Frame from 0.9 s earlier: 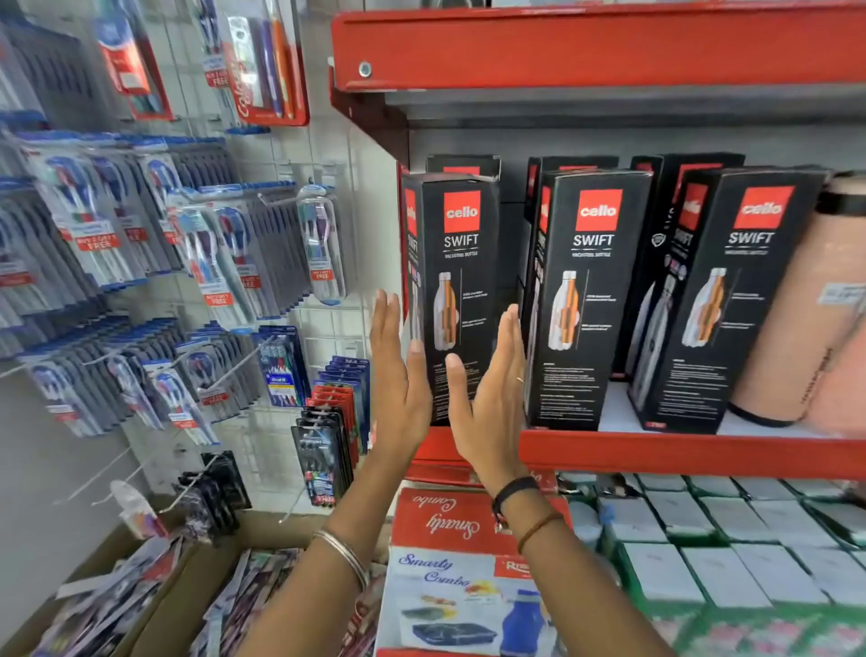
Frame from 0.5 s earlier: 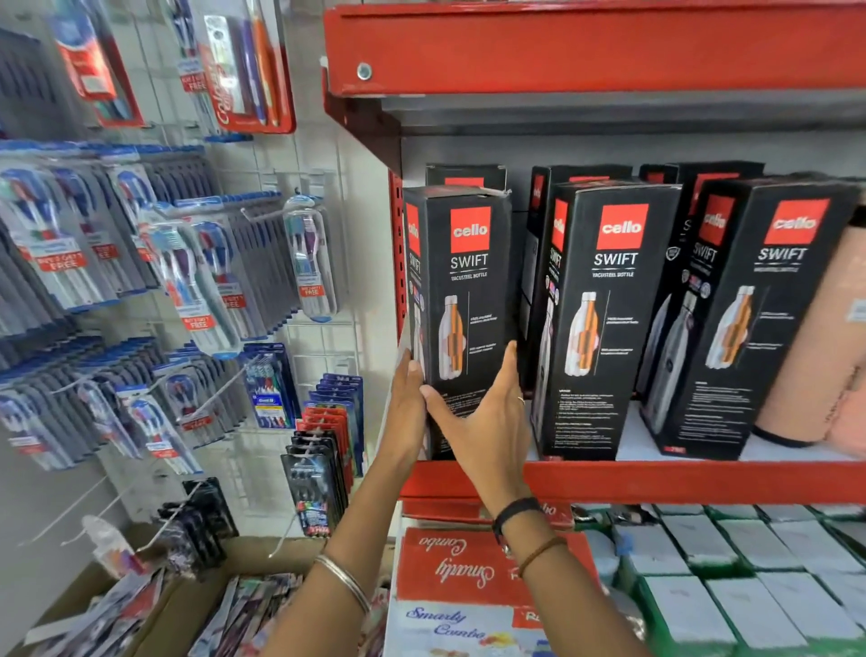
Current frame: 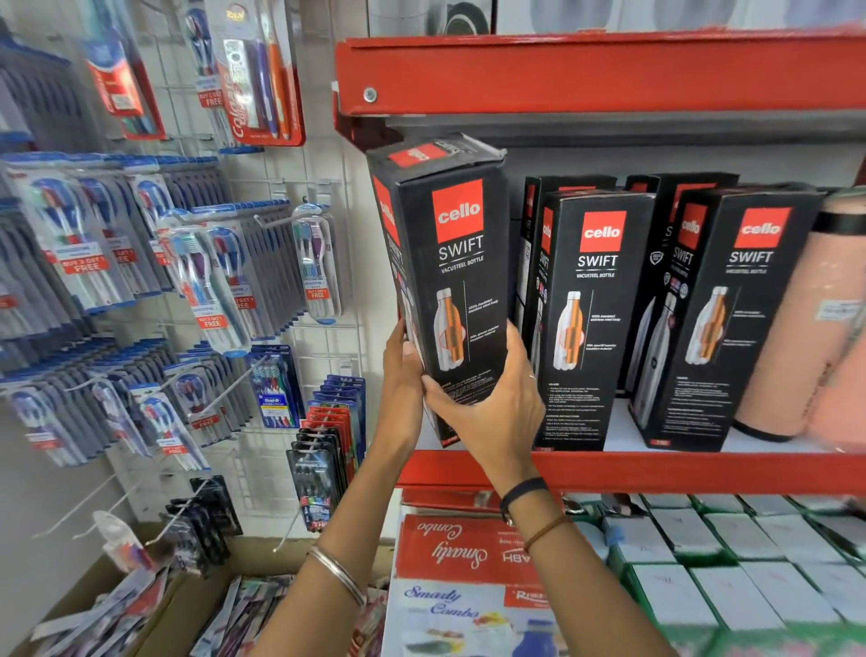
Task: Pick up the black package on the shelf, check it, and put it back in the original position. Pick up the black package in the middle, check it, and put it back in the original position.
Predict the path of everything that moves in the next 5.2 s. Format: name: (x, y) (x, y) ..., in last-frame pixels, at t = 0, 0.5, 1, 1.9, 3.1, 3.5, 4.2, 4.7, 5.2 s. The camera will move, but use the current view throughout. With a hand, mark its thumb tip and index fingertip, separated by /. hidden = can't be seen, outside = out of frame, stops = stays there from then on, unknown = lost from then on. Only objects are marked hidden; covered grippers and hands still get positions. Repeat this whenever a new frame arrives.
black Cello Swift bottle box: (451, 287) (521, 302) (487, 268) (453, 319) (445, 321) stops
black Cello Swift bottle box: (585, 322) (585, 322) (585, 322) (585, 322) (636, 304) (683, 327) (648, 303) (594, 308) (580, 319)
left hand: (414, 331)/(410, 311) (482, 369)/(488, 324) (460, 351)/(425, 288) (438, 372)/(414, 320) (603, 368)/(596, 348) (635, 402)/(597, 356) (622, 380)/(567, 330) (573, 374)/(541, 324) (561, 376)/(526, 332)
right hand: (424, 374)/(505, 318) (531, 400)/(572, 317) (493, 357)/(507, 298) (474, 369)/(488, 336) (650, 372)/(657, 324) (710, 375)/(691, 349) (648, 370)/(667, 317) (610, 355)/(621, 321) (595, 362)/(605, 332)

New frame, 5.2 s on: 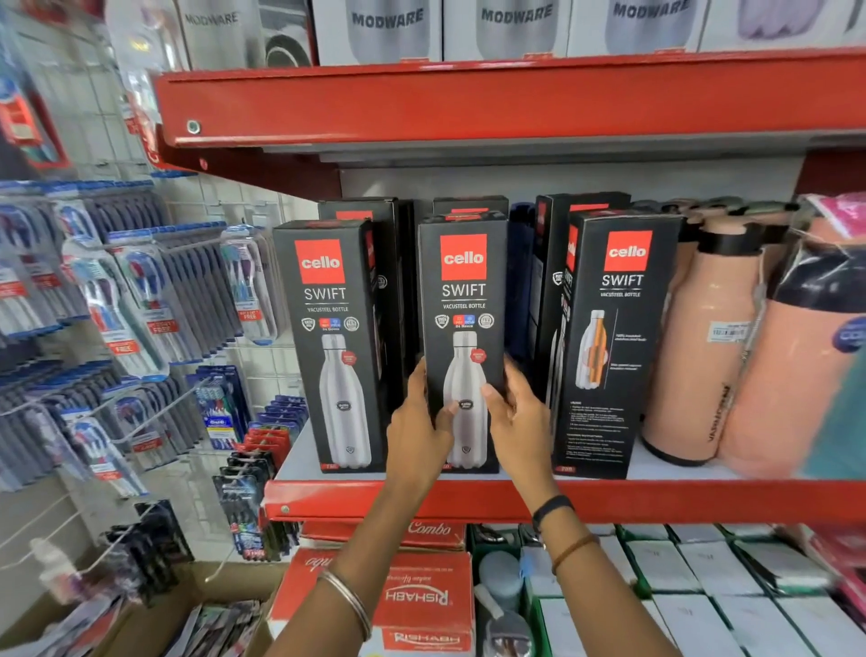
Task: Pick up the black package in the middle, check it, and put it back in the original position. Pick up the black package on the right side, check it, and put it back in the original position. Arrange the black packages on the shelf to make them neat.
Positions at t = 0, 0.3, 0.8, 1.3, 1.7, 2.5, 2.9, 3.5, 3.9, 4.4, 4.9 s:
black Cello Swift bottle box: (608, 345) (608, 345) (601, 342) (719, 307) (689, 317) (597, 336) (600, 336) (620, 343) stops
left hand: (453, 401)/(422, 356) (479, 407)/(464, 371) (583, 401)/(557, 370) (640, 402)/(622, 369) (614, 403)/(611, 356) (582, 397)/(562, 349) (575, 390)/(552, 350) (593, 408)/(578, 372) (596, 431)/(581, 390) (436, 403)/(419, 379) (438, 425)/(424, 392)
right hand: (486, 387)/(503, 355) (560, 408)/(561, 378) (601, 415)/(626, 376) (623, 428)/(716, 361) (661, 454)/(700, 357) (616, 394)/(626, 353) (631, 387)/(628, 370) (654, 424)/(649, 404) (666, 431)/(663, 407) (504, 403)/(513, 384) (510, 429)/(516, 415)

